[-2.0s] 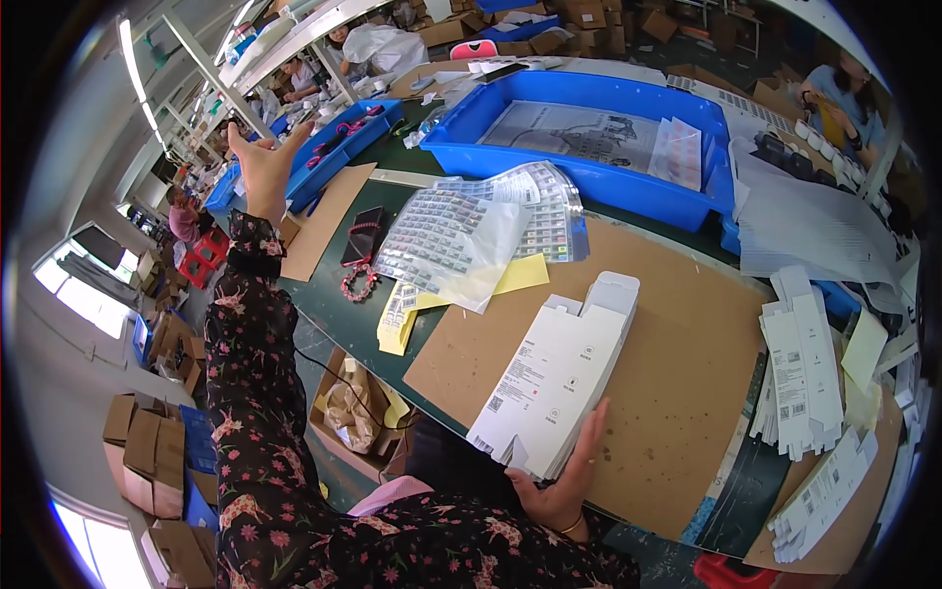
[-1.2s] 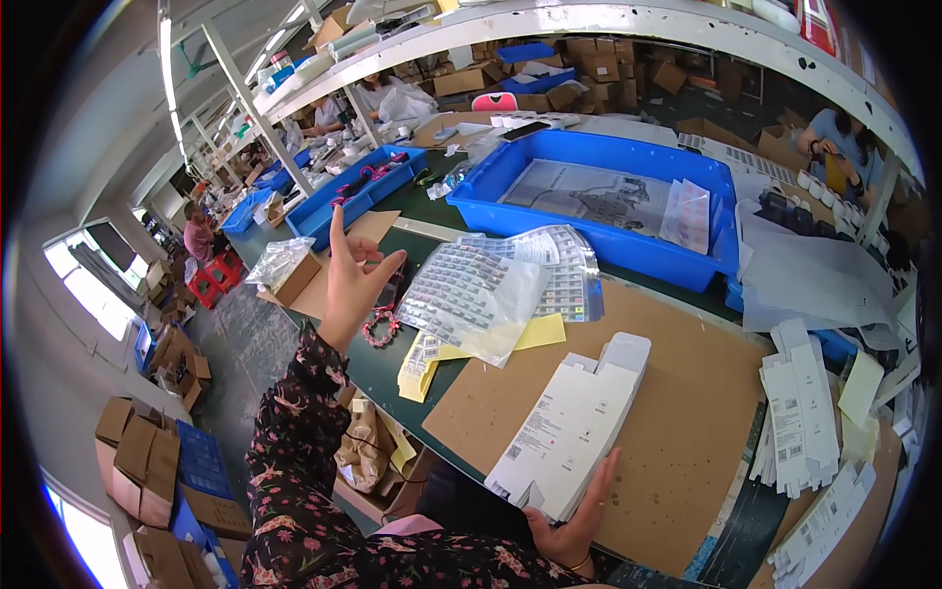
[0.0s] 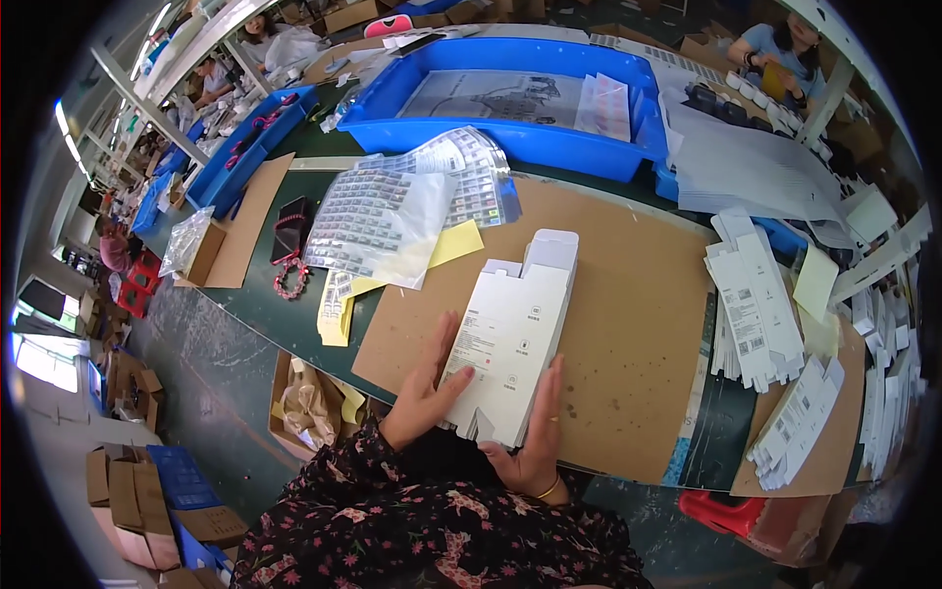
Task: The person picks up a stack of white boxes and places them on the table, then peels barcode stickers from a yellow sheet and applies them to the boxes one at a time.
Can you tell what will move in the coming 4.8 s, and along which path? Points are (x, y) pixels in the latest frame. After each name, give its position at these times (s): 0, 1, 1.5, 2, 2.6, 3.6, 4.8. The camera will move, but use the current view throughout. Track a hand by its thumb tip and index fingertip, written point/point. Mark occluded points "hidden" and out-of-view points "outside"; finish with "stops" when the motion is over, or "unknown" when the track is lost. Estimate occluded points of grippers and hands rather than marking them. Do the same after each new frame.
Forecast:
left hand: (469, 374)/(449, 316) (480, 384)/(464, 326) (478, 384)/(464, 328) (478, 381)/(460, 327) (488, 380)/(469, 325) (486, 381)/(468, 324) (493, 375)/(476, 320)

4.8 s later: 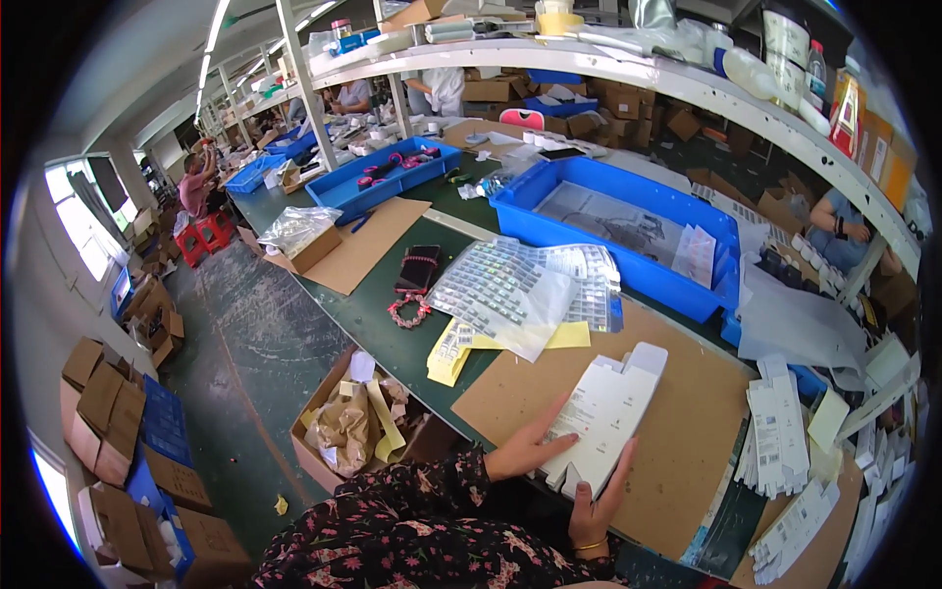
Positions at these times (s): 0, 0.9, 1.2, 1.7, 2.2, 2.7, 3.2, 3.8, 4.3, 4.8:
yellow barcode sticker strip: (558, 337) (558, 337) (558, 337) (558, 337) (558, 337) (558, 337) (558, 337) (558, 337) (504, 339) (514, 345)
right hand: (582, 478)/(632, 441) (618, 462)/(648, 432) (607, 464)/(635, 433) (617, 473)/(653, 443) (782, 436)/(834, 415) (691, 470)/(719, 446) (634, 454)/(652, 426) (655, 467)/(664, 447) (655, 469)/(649, 464) (647, 472)/(641, 469)

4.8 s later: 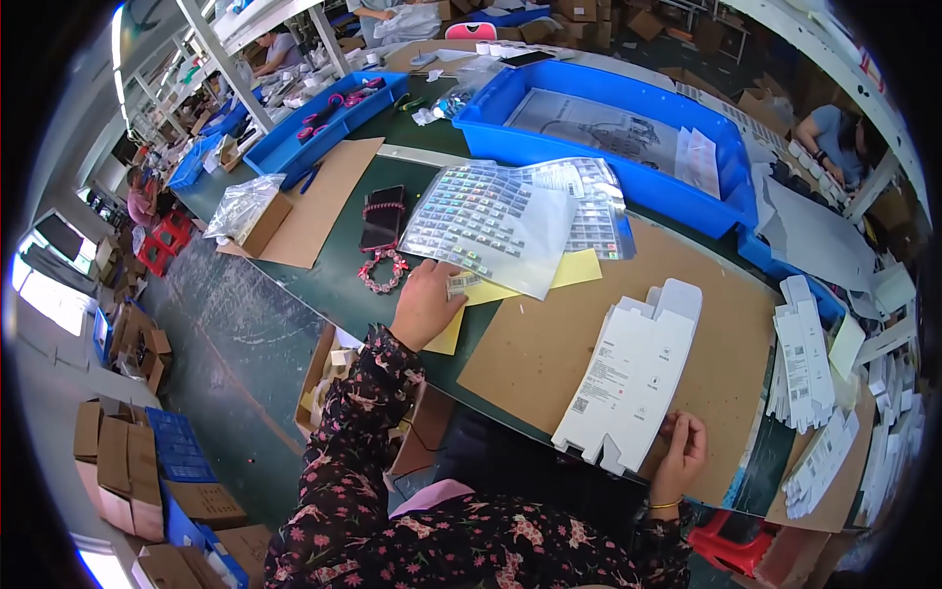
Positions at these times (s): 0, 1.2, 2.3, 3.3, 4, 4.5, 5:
yellow barcode sticker strip: (515, 284) (485, 270) (581, 379) (571, 369) (593, 342) (597, 360) (560, 363)
small barcode sticker: hidden hidden (607, 423) hidden (639, 396) (633, 409) (690, 373)
left hand: (461, 294)/(455, 272) (475, 325)/(488, 303) (600, 402)/(610, 385) (586, 380)/(596, 363) (613, 358)/(630, 350) (611, 367)/(628, 358) (585, 373)/(594, 334)
right hand: (684, 419)/(677, 415) (707, 424)/(700, 417) (647, 419)/(666, 388) (639, 441)/(659, 430) (658, 418)/(672, 400) (651, 420)/(659, 410) (655, 420)/(697, 391)

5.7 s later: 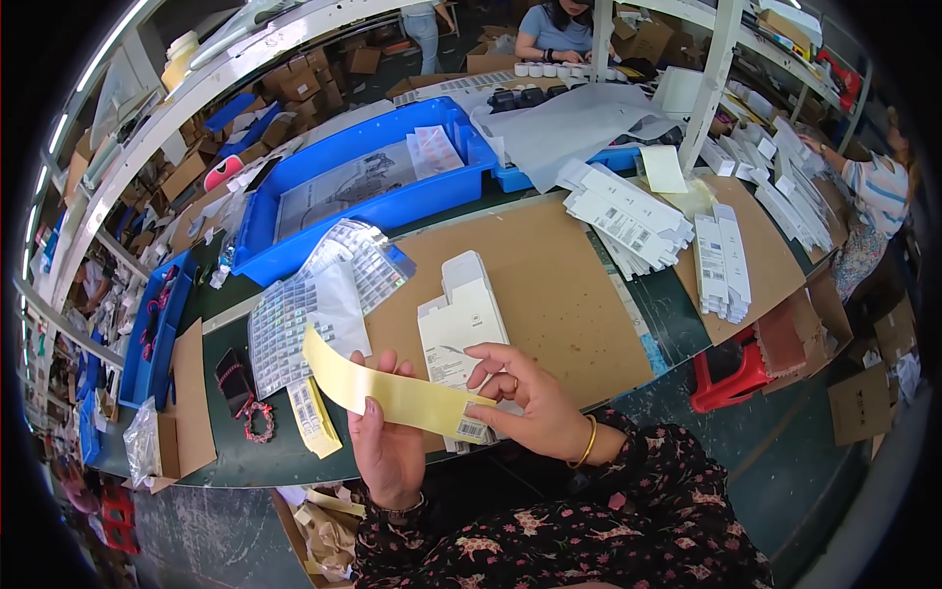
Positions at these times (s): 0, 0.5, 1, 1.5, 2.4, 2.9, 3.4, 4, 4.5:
yellow barcode sticker strip: (397, 398) (413, 416) (302, 429) (372, 415) (389, 403) (388, 416) stops
small barcode sticker: (453, 349) (452, 357) (547, 344) (560, 344) (590, 337) (576, 341) (577, 338) (575, 342) hidden
left hand: (367, 400)/(359, 355) (367, 399)/(381, 368) (332, 408)/(343, 405) (358, 398)/(371, 401) (391, 385)/(397, 386) (389, 396)/(396, 392) stops
right hand: (476, 415)/(468, 353) (472, 425)/(462, 360) (552, 357)/(556, 344) (568, 349)/(569, 344) (596, 342)/(595, 341) (580, 341)/(578, 340) stops

